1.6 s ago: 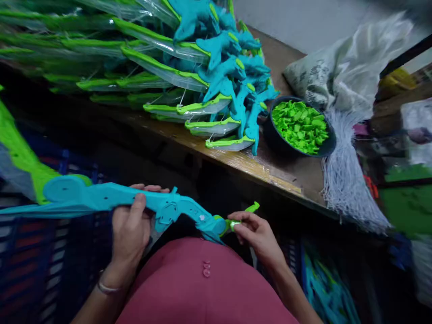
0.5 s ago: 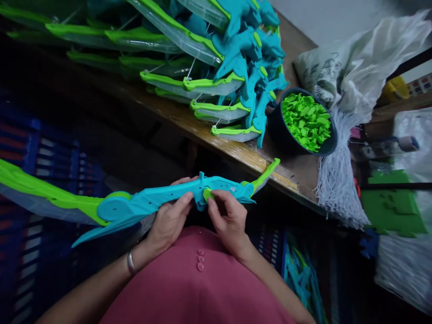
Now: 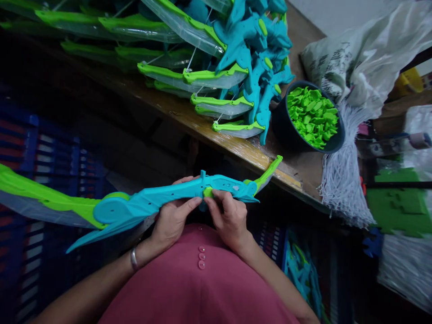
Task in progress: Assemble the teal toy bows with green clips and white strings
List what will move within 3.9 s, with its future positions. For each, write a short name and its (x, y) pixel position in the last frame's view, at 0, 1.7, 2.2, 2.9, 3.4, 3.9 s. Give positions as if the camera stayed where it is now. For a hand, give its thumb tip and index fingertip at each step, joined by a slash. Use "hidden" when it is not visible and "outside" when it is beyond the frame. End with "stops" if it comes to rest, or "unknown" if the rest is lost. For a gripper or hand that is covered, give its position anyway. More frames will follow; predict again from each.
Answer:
teal toy bow with green limbs: (197, 189) (184, 195) (181, 193) (176, 190) (180, 199) (170, 201)
small green clip: (208, 192) (189, 202) hidden hidden hidden hidden
small green clip: hidden hidden hidden hidden (205, 191) (181, 208)
left hand: (200, 196)/(190, 179) (189, 212)/(181, 212) unknown
right hand: (208, 199)/(210, 195) (185, 209)/(197, 194) (220, 187)/(221, 185) (315, 120)/(320, 125) (214, 186)/(207, 181) (186, 209)/(181, 203)

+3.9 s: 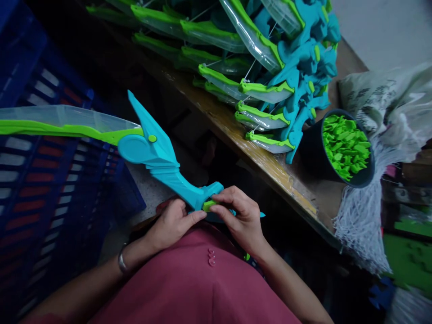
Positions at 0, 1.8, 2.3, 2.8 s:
teal toy bow with green limbs: (199, 196) (203, 190) (209, 204) (215, 210)
small green clip: (209, 205) (200, 195) (210, 211) (215, 220)
white string: hidden (351, 208) (319, 198) (268, 182)
right hand: (212, 207)/(211, 201) (338, 209)/(339, 214) unknown

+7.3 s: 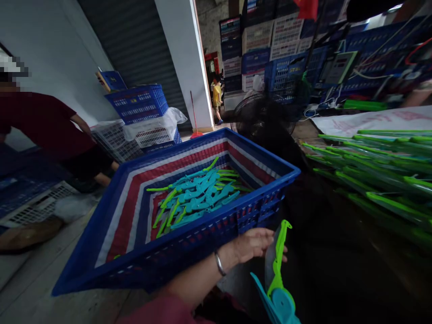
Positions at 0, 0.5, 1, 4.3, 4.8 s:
teal toy bow with green limbs: (282, 304) (284, 307) outside hidden hidden
left hand: (274, 241)/(280, 242) (305, 243)/(303, 252) (329, 279)/(336, 285) unknown

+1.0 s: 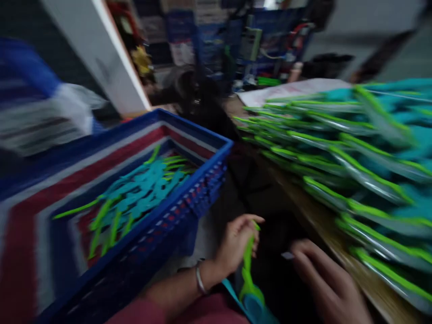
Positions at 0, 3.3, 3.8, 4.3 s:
teal toy bow with green limbs: (252, 302) hidden hidden (277, 296)

